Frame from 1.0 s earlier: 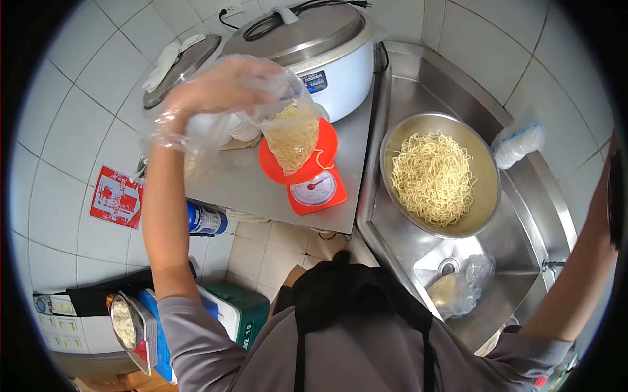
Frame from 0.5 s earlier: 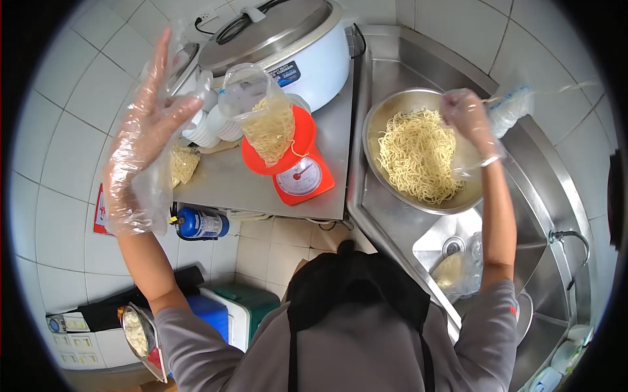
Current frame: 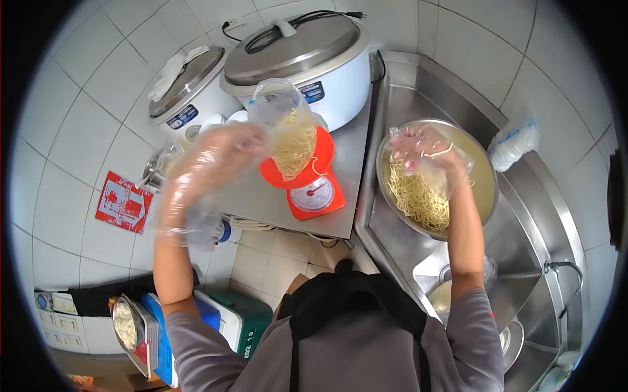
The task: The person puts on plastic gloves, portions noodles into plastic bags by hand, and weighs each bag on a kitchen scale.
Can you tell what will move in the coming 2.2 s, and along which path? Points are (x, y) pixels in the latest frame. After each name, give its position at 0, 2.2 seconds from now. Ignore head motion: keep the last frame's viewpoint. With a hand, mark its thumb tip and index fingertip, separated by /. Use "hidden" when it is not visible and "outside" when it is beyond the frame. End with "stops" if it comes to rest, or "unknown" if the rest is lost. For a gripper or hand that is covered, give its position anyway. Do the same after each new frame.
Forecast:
clear plastic bag of noodles: (289, 135) (199, 165)
left hand: (259, 156)/(266, 138) (186, 140)/(182, 138)
right hand: (402, 147)/(400, 155) (466, 159)/(465, 168)

